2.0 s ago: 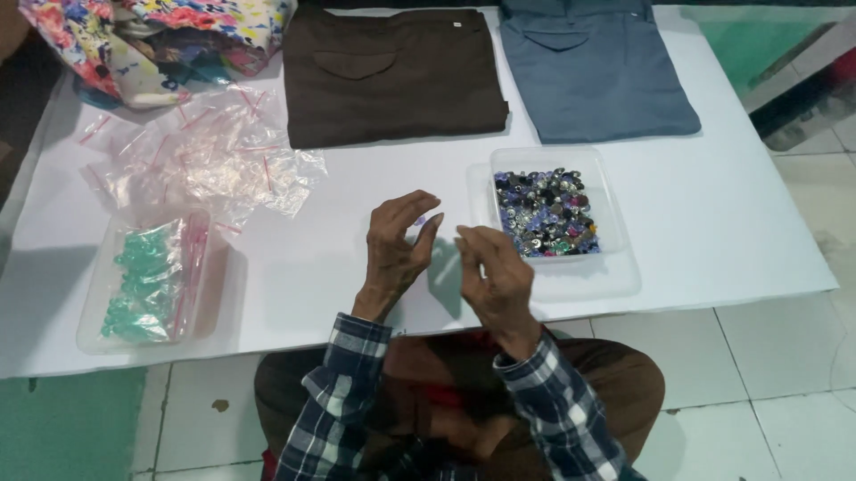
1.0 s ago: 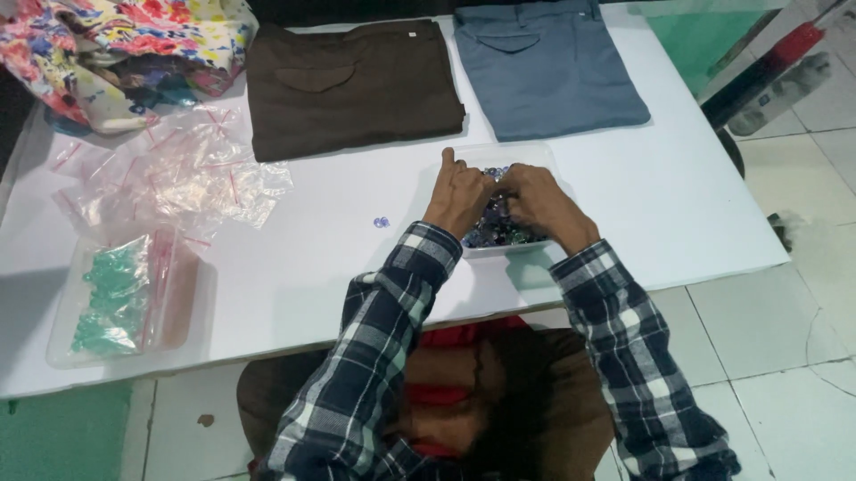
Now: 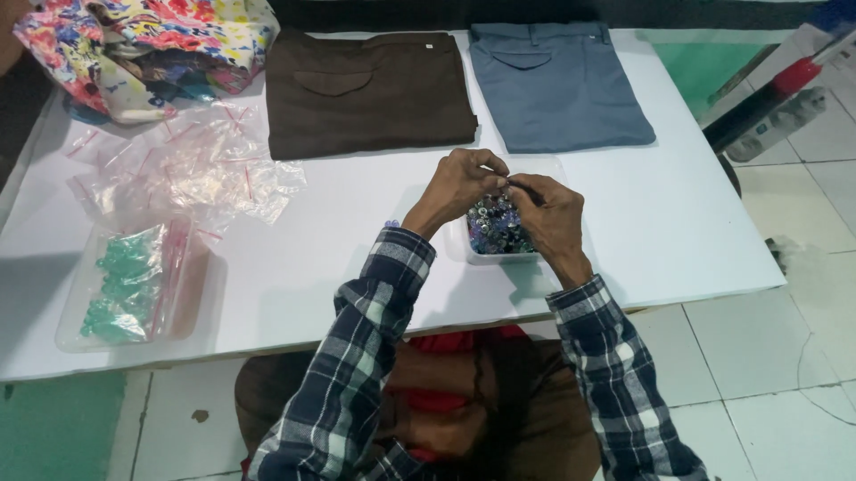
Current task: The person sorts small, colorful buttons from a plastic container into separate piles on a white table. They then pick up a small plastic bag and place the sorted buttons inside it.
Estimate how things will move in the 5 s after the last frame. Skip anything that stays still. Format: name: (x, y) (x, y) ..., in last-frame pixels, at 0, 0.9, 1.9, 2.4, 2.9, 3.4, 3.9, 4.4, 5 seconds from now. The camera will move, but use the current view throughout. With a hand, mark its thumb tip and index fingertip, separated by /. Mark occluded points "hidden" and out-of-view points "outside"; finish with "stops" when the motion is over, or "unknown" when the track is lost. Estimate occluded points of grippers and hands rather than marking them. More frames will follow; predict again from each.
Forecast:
left hand: (509, 186)/(515, 175) (382, 241)/(384, 230) (387, 236)/(385, 216) (385, 240)/(385, 219) (433, 229)/(434, 215) (490, 196)/(502, 194) (510, 208)/(510, 214) (512, 203)/(514, 204) (510, 201)/(526, 194)
right hand: (507, 189)/(508, 179) (396, 237)/(400, 228) (394, 234)/(393, 210) (394, 231)/(391, 211) (467, 232)/(461, 227) (518, 218)/(510, 209) (537, 222)/(538, 217) (554, 216)/(544, 210) (556, 198)/(550, 188)

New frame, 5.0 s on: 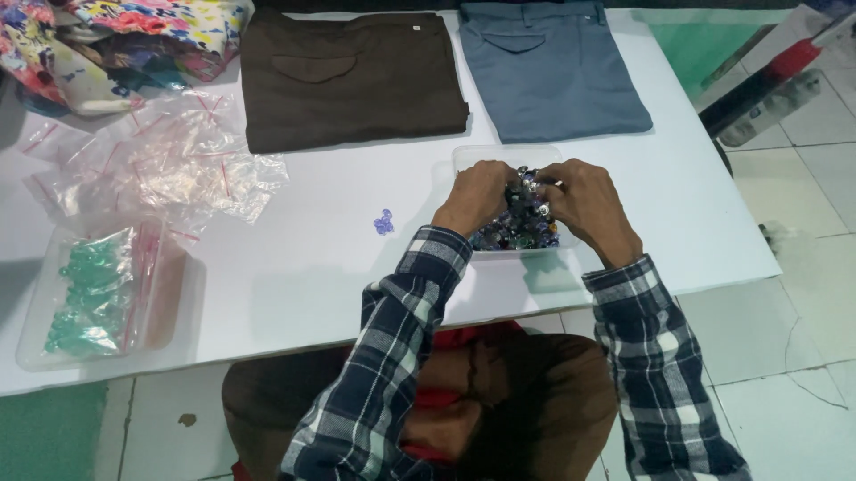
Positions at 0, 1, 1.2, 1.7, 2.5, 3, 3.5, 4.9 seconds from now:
bunch of small purple buttons: (384, 223) (384, 223) (384, 223) (384, 223) (379, 224) (376, 226) (370, 227) (343, 248)
left hand: (497, 192)/(514, 184) (384, 221)/(382, 212) (371, 242)/(371, 233) (372, 246)/(357, 213) (372, 241)/(369, 213) (372, 241)/(368, 211) (368, 240)/(370, 215) (330, 240)/(331, 216)
right hand: (545, 189)/(538, 178) (406, 245)/(407, 237) (387, 244)/(387, 236) (385, 249)/(396, 212) (391, 238)/(382, 205) (395, 239)/(378, 206) (393, 239)/(375, 207) (363, 246)/(359, 239)

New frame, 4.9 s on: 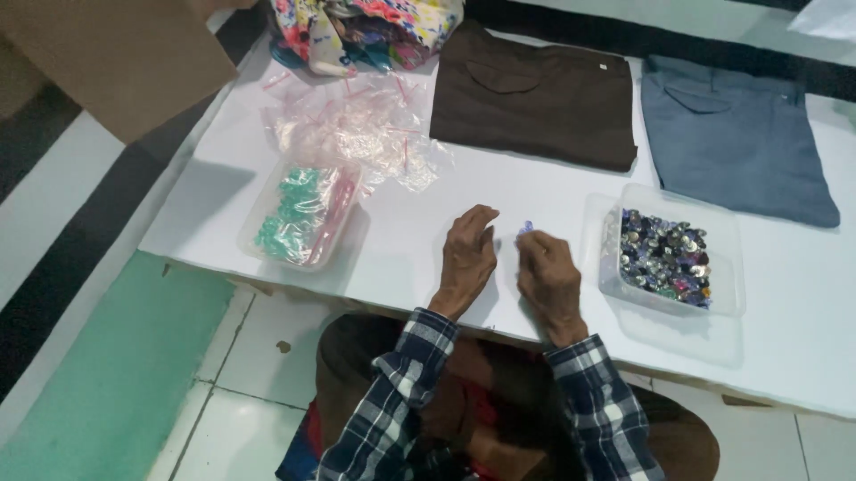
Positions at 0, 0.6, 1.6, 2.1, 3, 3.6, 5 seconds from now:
small clear zip bag: hidden (424, 163) (442, 159) (488, 187) (521, 249) (522, 237) (517, 241)
left hand: (489, 231)/(498, 210) (433, 215)/(426, 174) (425, 185)/(413, 152) (474, 195)/(476, 187) (506, 242)/(511, 242) (502, 241)/(506, 241) (502, 239)/(502, 235)
right hand: (521, 245)/(521, 238) (446, 182)/(447, 178) (471, 162)/(463, 152) (510, 182)/(498, 170) (531, 245)/(525, 241) (541, 250)/(527, 250) (558, 242)/(562, 201)

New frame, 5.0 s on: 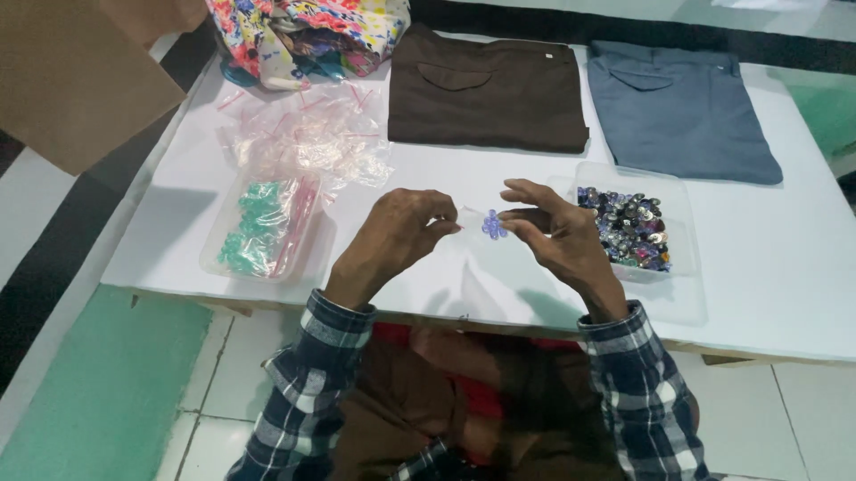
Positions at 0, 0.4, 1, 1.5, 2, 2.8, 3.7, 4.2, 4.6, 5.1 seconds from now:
small clear zip bag: (468, 230) (454, 232) (460, 230) (457, 230) (453, 227) (452, 226) (446, 226) (451, 227) (447, 216) (451, 218)
bunch of small purple buttons: (494, 226) (491, 226) (481, 231) (481, 231) (481, 231) (481, 231) (441, 244) (445, 240) (443, 235) (450, 234)
left hand: (453, 229)/(452, 225) (444, 234)/(449, 221) (453, 231)/(457, 221) (449, 228)/(449, 222) (446, 226)/(449, 220) (443, 221)/(444, 219) (436, 216)/(435, 217) (444, 214)/(444, 217) (435, 215)/(438, 210) (439, 216)/(441, 210)
right hand: (506, 226)/(504, 186) (503, 235)/(499, 222) (497, 216)/(501, 204) (501, 210)/(494, 195) (502, 223)/(498, 210) (488, 236)/(484, 223) (472, 236)/(466, 222) (464, 212)/(458, 193) (539, 260)/(532, 249) (501, 232)/(500, 216)

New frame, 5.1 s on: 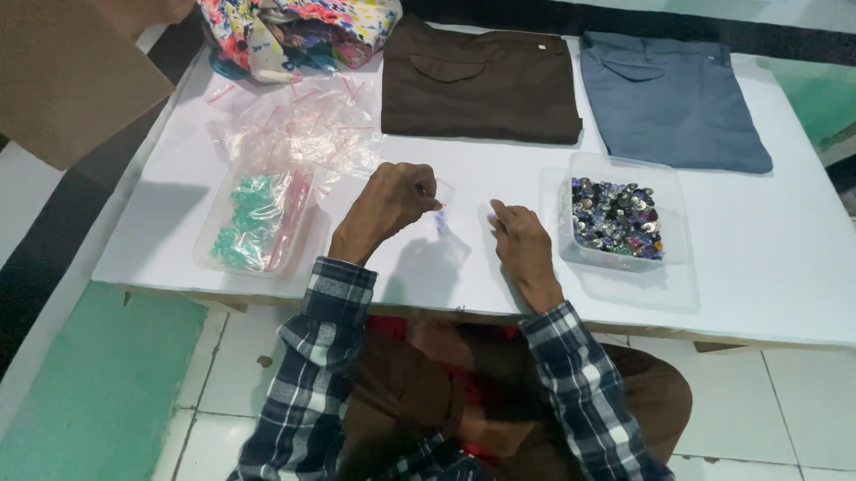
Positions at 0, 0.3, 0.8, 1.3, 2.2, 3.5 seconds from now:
small clear zip bag: (443, 207) (438, 211) (430, 205) (436, 211) (462, 213) (443, 230)
bunch of small purple buttons: (441, 222) (434, 226) (425, 220) (430, 225) (455, 227) (430, 244)
left hand: (431, 205)/(433, 199) (429, 206)/(433, 200) (422, 204)/(421, 198) (432, 202)/(427, 201) (462, 217)/(451, 162) (448, 213)/(449, 213)
right hand: (493, 222)/(492, 206) (489, 216)/(487, 212) (459, 216)/(455, 212) (444, 194)/(439, 178) (475, 204)/(478, 179) (458, 212)/(458, 208)

